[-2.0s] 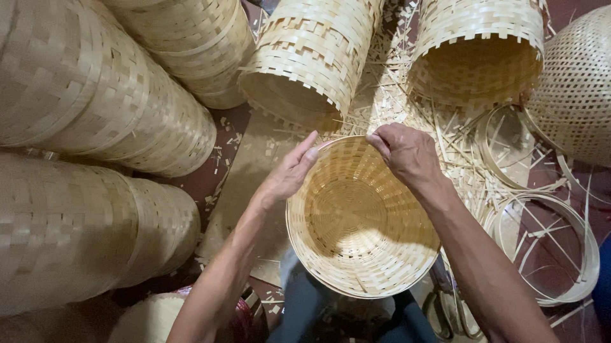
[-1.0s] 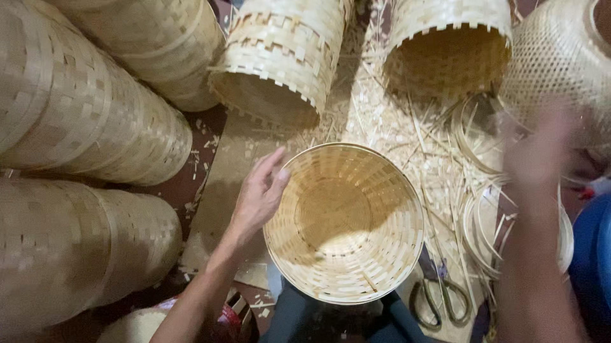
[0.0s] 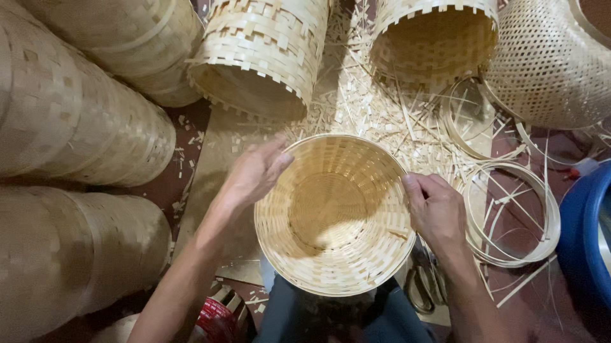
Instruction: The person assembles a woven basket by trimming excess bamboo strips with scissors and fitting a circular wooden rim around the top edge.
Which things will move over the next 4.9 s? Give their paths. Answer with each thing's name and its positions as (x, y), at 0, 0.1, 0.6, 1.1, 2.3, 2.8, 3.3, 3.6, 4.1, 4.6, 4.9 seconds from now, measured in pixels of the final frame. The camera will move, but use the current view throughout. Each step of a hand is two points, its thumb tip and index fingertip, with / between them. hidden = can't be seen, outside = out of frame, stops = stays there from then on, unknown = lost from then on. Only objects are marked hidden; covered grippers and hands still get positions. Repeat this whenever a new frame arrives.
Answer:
small woven bamboo basket: (334, 215) (337, 215) (338, 216) (341, 215) (348, 205) (347, 204) (338, 212) (338, 213) (331, 219) (326, 210) (326, 210)
thin bamboo rim hoop: (334, 134) (336, 134) (358, 137) (361, 135) (348, 124) (350, 122) (331, 130) (330, 132) (316, 140) (322, 156) (334, 280)
left hand: (290, 157)/(289, 136) (297, 156)/(300, 140) (338, 131)/(336, 133) (342, 136)/(341, 139) (282, 164)/(288, 154) (283, 153)/(287, 147) (289, 150)/(294, 142) (292, 152)/(297, 141) (286, 153)/(291, 145) (285, 168)/(289, 161) (306, 291)/(315, 282)
right hand: (406, 180)/(405, 182) (406, 178)/(405, 177) (402, 173)/(409, 169) (401, 167)/(405, 167) (403, 232)/(417, 207) (399, 159)/(411, 132) (362, 145)/(368, 141) (365, 144)/(368, 134) (339, 145)/(344, 138) (352, 161)/(355, 156) (373, 289)/(361, 263)

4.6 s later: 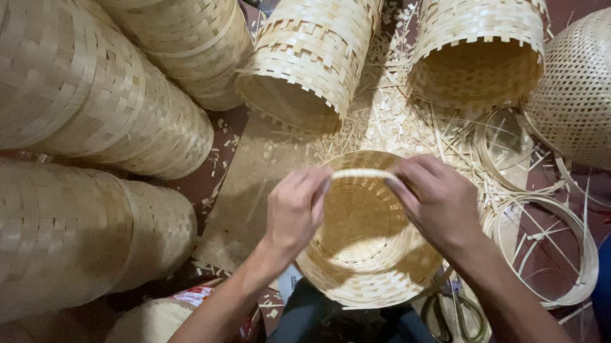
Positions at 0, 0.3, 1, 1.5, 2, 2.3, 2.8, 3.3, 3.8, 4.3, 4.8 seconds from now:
thin bamboo rim hoop: (361, 173) (366, 295) (363, 338) (362, 337) (361, 334) (359, 334) (362, 333) (373, 197) (367, 161) (367, 154) (368, 155)
left hand: (325, 181)/(329, 175) (338, 302)/(347, 295) (348, 337)/outside (348, 335)/outside (348, 333)/outside (344, 335)/outside (348, 333)/outside (319, 248)/(313, 192) (312, 192)/(318, 174) (315, 186)/(316, 170) (316, 189)/(318, 172)
right hand: (389, 181)/(393, 176) (404, 309)/(394, 281) outside/(372, 323) outside/(374, 326) outside/(372, 328) outside/(370, 324) (378, 342)/(372, 322) (449, 222)/(451, 199) (436, 195)/(437, 179) (433, 185)/(435, 171) (435, 186)/(435, 172)

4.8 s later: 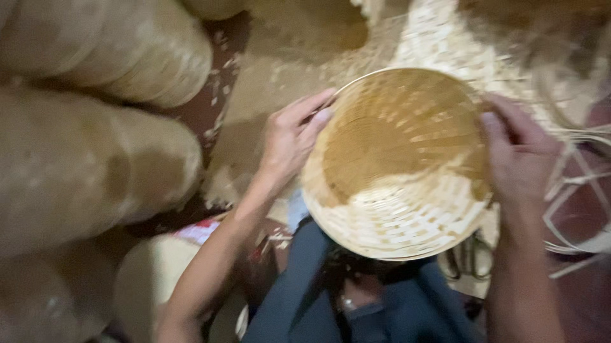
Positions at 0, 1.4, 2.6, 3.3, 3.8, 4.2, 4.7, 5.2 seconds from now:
small woven bamboo basket: (399, 164) (397, 166) (405, 174) (407, 174) (404, 176) (403, 170) (408, 167) (396, 165)
thin bamboo rim hoop: (401, 68) (377, 64) (421, 68) (425, 69) (421, 74) (437, 69) (458, 71) (446, 74)
left hand: (328, 113)/(332, 91) (347, 82)/(348, 43) (393, 73)/(413, 46) unknown
right hand: (486, 114)/(490, 94) (396, 68)/(408, 72) (437, 81)/(437, 80) (440, 80)/(444, 81) (440, 82)/(437, 84) (487, 107)/(479, 113) (477, 98)/(471, 99) (464, 93)/(462, 89)

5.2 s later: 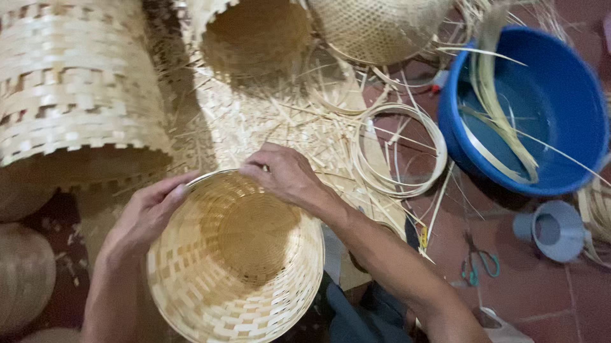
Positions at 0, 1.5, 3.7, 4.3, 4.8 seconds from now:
small woven bamboo basket: (236, 255) (224, 263) (224, 263) (228, 255) (241, 285)
thin bamboo rim hoop: (221, 171) (185, 208) (185, 208) (176, 191) (189, 227)
wider bamboo rim hoop: hidden (344, 98) (392, 149) (352, 199) (255, 249)
left hand: (188, 189)/(200, 174) outside/(54, 319) outside (179, 314)/(157, 297) outside/(173, 318)
right hand: (248, 171)/(251, 164) (391, 126)/(394, 114) (427, 177)/(422, 162) (371, 252)/(370, 243) (287, 326)/(279, 314)

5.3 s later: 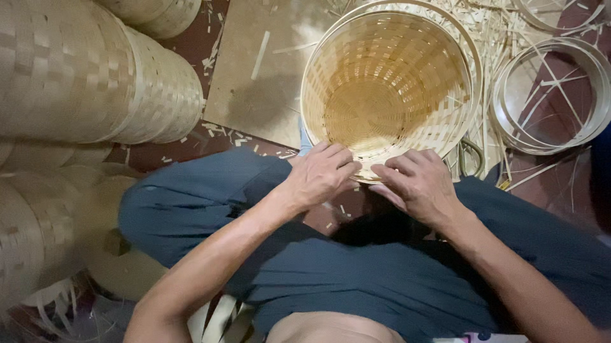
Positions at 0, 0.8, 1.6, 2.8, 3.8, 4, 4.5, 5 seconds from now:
small woven bamboo basket: (387, 95) (388, 99) (378, 98) (392, 100) (387, 104) (394, 111) (388, 105) (382, 104)
wider bamboo rim hoop: (391, 86) (388, 97) (379, 97) (394, 98) (386, 103) (394, 110) (388, 105) (382, 104)
small purple clip: hidden hidden (467, 132) (470, 58) (379, 184) stops
left hand: (356, 188)/(360, 166) (357, 182)/(357, 176) (356, 180)/(357, 173) (358, 180)/(371, 168) (354, 188)/(364, 172) (331, 133)/(324, 108) (298, 101)/(304, 59) outside/(356, 18)
right hand: (373, 188)/(374, 167) (447, 45)/(454, 8) (441, 28)/(432, 10) (463, 53)/(460, 47) (423, 201)/(406, 161) (504, 112)/(531, 81) (446, 29)/(441, 23) (432, 22)/(439, 17)

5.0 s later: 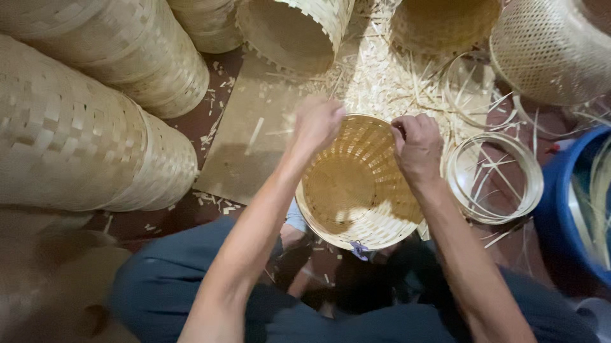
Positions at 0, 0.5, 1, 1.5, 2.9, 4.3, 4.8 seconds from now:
left hand: (342, 109)/(338, 120) (383, 107)/(374, 110) (314, 123)/(317, 123) (340, 115)/(345, 120) (341, 127)/(344, 112) (362, 119)/(362, 120) (361, 117)/(363, 117)
right hand: (393, 127)/(397, 125) (393, 116)/(398, 116) (382, 123)/(392, 116) (371, 122)/(385, 122) (363, 125)/(376, 114) (382, 129)/(392, 119) (384, 123)/(393, 124)

